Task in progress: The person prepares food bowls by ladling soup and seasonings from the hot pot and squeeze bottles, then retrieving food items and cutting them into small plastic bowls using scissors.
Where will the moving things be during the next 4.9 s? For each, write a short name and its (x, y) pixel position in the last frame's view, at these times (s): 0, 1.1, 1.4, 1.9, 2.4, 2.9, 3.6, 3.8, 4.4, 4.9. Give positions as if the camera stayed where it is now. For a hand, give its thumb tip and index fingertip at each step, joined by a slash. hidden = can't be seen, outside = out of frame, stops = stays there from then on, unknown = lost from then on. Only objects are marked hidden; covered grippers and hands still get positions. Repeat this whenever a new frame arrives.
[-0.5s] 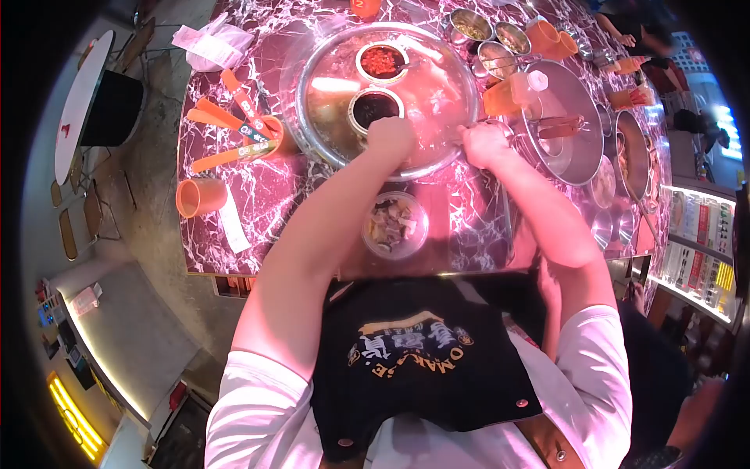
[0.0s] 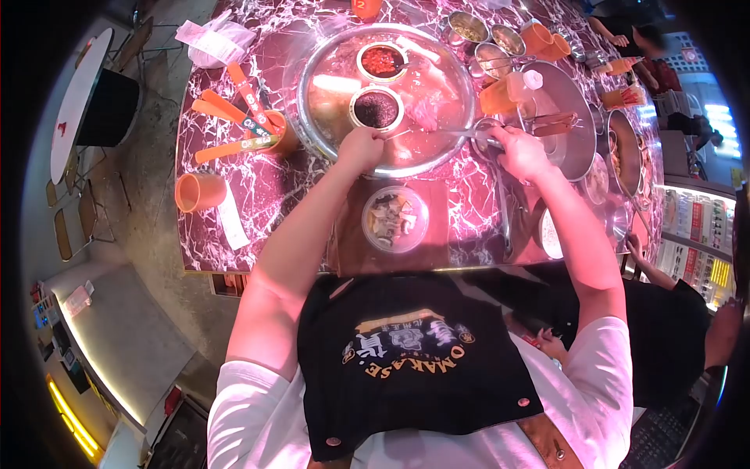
black-handled metal scissors: (471, 134) (469, 141) (471, 145) (486, 128) (438, 152) (439, 151) (436, 153) (433, 160) (435, 166) (445, 167)
thin pale string: (404, 132) (411, 133) (405, 140) (390, 139) (372, 144) (339, 176) (333, 187) (334, 190) (361, 178) (330, 201)
left hand: (380, 141)/(384, 141) (388, 134)/(387, 134) (385, 143)/(381, 144) (369, 151)/(367, 152) (362, 149)/(361, 146) (330, 180)/(330, 178) (324, 193)/(323, 193) (324, 199)/(323, 198) (352, 184)/(352, 181) (322, 208)/(321, 206)
right hand: (505, 158)/(494, 132) (494, 157)/(482, 140) (499, 165)/(487, 145) (508, 156)/(506, 130) (456, 159)/(445, 145) (471, 171)/(456, 147) (458, 169)/(444, 149) (468, 179)/(453, 154) (471, 185)/(456, 164) (458, 174)/(458, 151)

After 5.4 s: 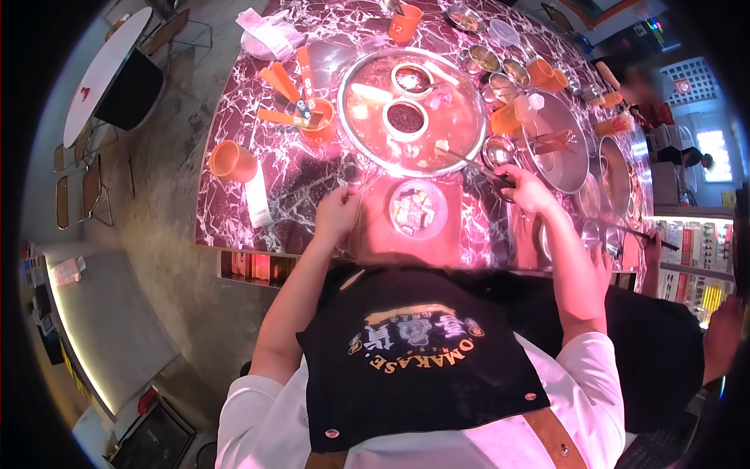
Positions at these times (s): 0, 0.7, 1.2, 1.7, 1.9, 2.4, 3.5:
black-handled metal scissors: (483, 169) (479, 221) (470, 133) (481, 140) (489, 132) (494, 132) (483, 157)
thin pale string: (362, 190) (347, 219) (348, 206) (348, 203) (341, 207) (342, 211) (335, 205)
left hand: (354, 196)/(353, 196) (339, 225)/(339, 221) (344, 216)/(343, 213) (345, 210)/(346, 206) (335, 214)/(335, 211) (336, 219)/(336, 216) (332, 213)/(333, 209)
right hand: (501, 194)/(497, 176) (511, 241)/(501, 217) (472, 137)/(469, 139) (485, 156)/(491, 149) (493, 153)/(502, 134) (513, 146)/(512, 136) (496, 182)/(497, 160)

